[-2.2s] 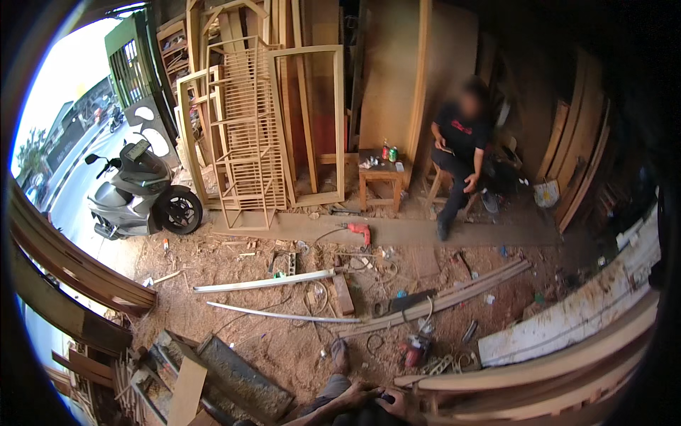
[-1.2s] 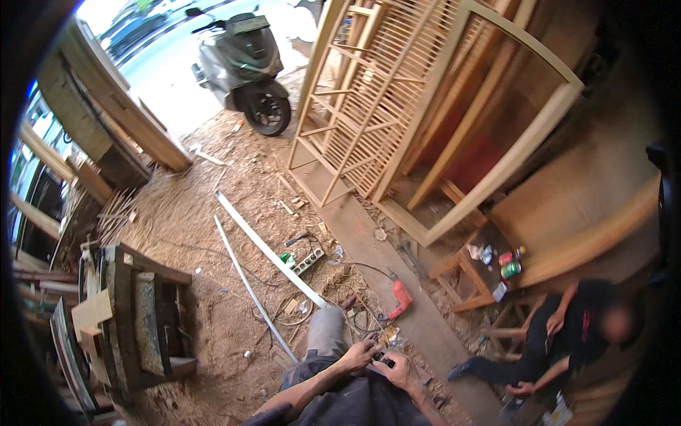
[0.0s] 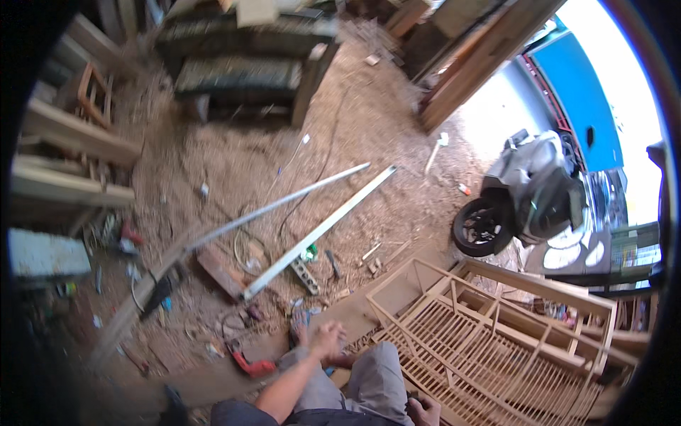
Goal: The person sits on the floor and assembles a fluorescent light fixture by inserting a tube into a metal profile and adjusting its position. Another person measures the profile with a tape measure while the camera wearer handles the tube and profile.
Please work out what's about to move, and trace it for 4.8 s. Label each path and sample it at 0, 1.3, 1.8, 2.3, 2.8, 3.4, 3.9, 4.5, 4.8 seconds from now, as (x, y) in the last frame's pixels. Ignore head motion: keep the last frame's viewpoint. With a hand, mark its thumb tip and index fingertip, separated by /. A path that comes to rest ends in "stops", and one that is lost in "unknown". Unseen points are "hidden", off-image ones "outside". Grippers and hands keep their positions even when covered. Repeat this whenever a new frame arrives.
black electrical tape roll: (413, 397) (275, 276) (272, 297) (265, 301) (265, 293) (263, 294) (260, 310) (262, 312) (259, 315)
cream electrical cord: hidden (205, 310) (203, 316) (202, 314) (202, 316) (203, 321) (201, 323) (200, 325) (202, 319)
left hand: (337, 320)/(341, 323) (273, 302)/(271, 302) (275, 306)/(270, 302) (273, 307)/(275, 305) (264, 309)/(262, 307) (268, 307)/(264, 302) (265, 310)/(259, 306) (271, 312)/(262, 312) (267, 313)/(257, 313)
right hand: (410, 398)/(407, 396) (279, 281)/(279, 277) (274, 299)/(273, 298) (272, 303)/(264, 301) (269, 297)/(266, 293) (266, 298)/(265, 295) (263, 306)/(260, 307) (256, 312)/(255, 312) (256, 314)/(255, 313)

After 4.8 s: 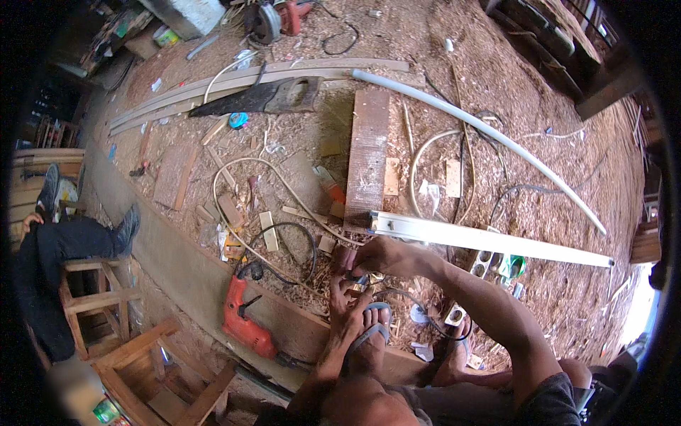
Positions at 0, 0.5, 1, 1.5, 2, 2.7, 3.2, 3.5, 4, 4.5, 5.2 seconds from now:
black electrical tape roll: (352, 279) (328, 281) (346, 279) (347, 276) (346, 278) (350, 281) (353, 285) (355, 287) (357, 289) stops
cream electrical cord: (247, 159) (259, 156) (266, 162) (270, 164) (271, 165) stops
left hand: (368, 289)/(349, 270) (335, 276)/(336, 269) (342, 279)/(342, 273) (351, 274)/(344, 268) (357, 273)/(348, 272) (359, 276)/(353, 274) (366, 280)/(356, 279) (369, 283)/(359, 282) (370, 286)/(356, 287) stops
right hand: (356, 273)/(353, 270) (380, 274)/(376, 268) (364, 287)/(367, 272) (372, 276)/(375, 274) (376, 277)/(377, 278) (375, 283)/(374, 279) (380, 280)/(379, 276) (382, 283)/(382, 278) (384, 287)/(385, 281) (382, 291)/(386, 287) (374, 289)/(376, 286)

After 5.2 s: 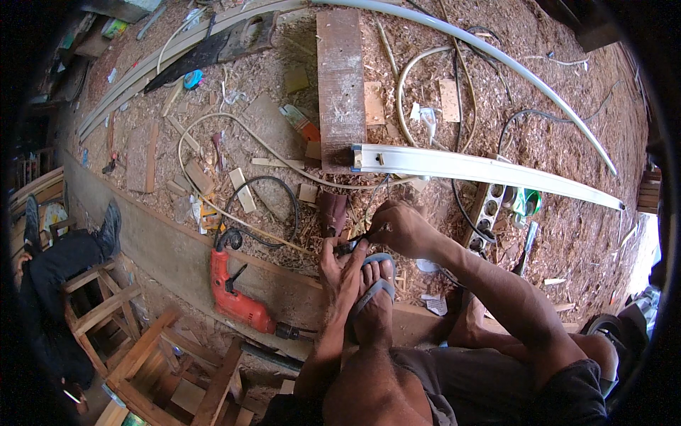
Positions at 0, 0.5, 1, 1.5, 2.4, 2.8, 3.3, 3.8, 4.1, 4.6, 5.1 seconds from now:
black electrical tape roll: (346, 247) (358, 235) (364, 235) (375, 228) (385, 232) (374, 257) (340, 242) (344, 243) (342, 240) (355, 234) (366, 232)
left hand: (361, 240)/(348, 241) (361, 239)/(348, 232) (366, 237)/(366, 240) (372, 234)/(369, 239) (373, 238)/(377, 231) (374, 243)/(373, 235) (373, 249)/(354, 235) (365, 237)/(355, 231) (360, 234)/(342, 226) (353, 233)/(336, 228) (362, 238)/(359, 237)
right hand: (370, 240)/(373, 235) (375, 239)/(377, 234) (382, 235)/(373, 228) (385, 229)/(380, 218) (403, 236)/(399, 230) (384, 268)/(376, 260) (341, 246)/(327, 236) (354, 246)/(334, 233) (376, 227)/(361, 223) (368, 223)/(363, 223) (372, 228)/(365, 224)

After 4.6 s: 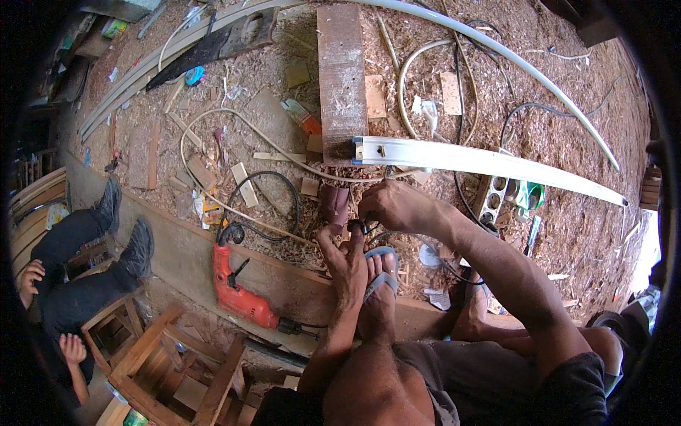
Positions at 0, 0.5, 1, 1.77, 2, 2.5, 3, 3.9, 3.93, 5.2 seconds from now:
black electrical tape roll: (358, 227) (368, 225) (377, 225) (380, 221) (376, 220) (379, 229) (364, 257) (353, 214) (353, 214) (371, 223)
left hand: (355, 226)/(338, 221) (365, 232)/(361, 230) (369, 232)/(367, 230) (372, 229)/(371, 224) (368, 228)/(368, 224) (372, 238)/(371, 228) (375, 246)/(374, 238) (367, 234)/(364, 232) (369, 233)/(362, 231) (362, 234)/(359, 228)
right hand: (370, 216)/(366, 216) (374, 220)/(367, 217) (382, 226)/(373, 219) (386, 227)/(382, 222) (387, 229)/(378, 222) (400, 247)/(389, 233) (364, 270)/(361, 257) (359, 223)/(354, 216) (359, 221)/(354, 214) (373, 232)/(370, 219)

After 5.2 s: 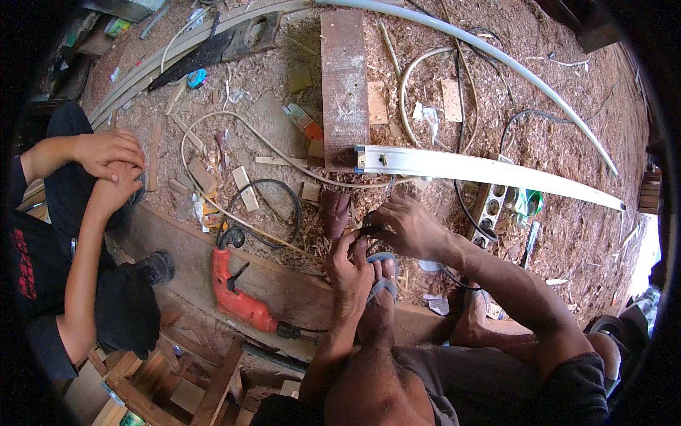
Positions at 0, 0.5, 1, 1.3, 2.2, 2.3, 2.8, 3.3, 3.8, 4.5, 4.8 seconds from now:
black electrical tape roll: (371, 229) (375, 241) (364, 247) (350, 241) (346, 232) (348, 232) (346, 239) (366, 236) (363, 237) (375, 232) (377, 233)
left hand: (362, 239)/(359, 233) (366, 241)/(369, 234) (369, 254)/(370, 245) (371, 244)/(357, 234) (357, 231)/(355, 232) (356, 229)/(353, 228) (354, 230)/(347, 229) (365, 244)/(360, 236) (360, 240)/(355, 232) (370, 241)/(367, 236) (362, 236)/(360, 234)
right hand: (374, 238)/(371, 225) (377, 247)/(389, 252) (370, 261)/(351, 240) (359, 246)/(347, 235) (379, 237)/(378, 237) (377, 237)/(377, 237) (376, 240)/(373, 236) (378, 236)/(376, 225) (373, 238)/(370, 232) (388, 228)/(387, 228) (390, 232)/(384, 228)

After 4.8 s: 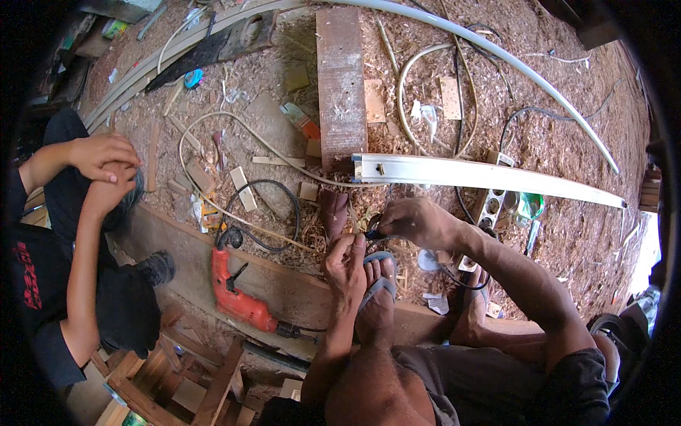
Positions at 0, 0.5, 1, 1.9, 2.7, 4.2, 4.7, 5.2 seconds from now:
black electrical tape roll: (375, 233) (379, 245) (362, 252) (349, 239) (368, 239) (376, 214) (376, 233) (383, 241)
left hand: (360, 236)/(358, 234) (361, 231)/(364, 232) (371, 254)/(374, 249) (366, 240)/(344, 223) (346, 230)/(340, 226) (360, 213)/(361, 204) (364, 228)/(364, 225) (372, 231)/(375, 229)
right hand: (388, 232)/(382, 228) (397, 260)/(395, 255) (360, 243)/(358, 249) (373, 234)/(365, 228) (373, 236)/(368, 231) (383, 226)/(391, 210) (391, 254)/(387, 238) (393, 264)/(388, 247)

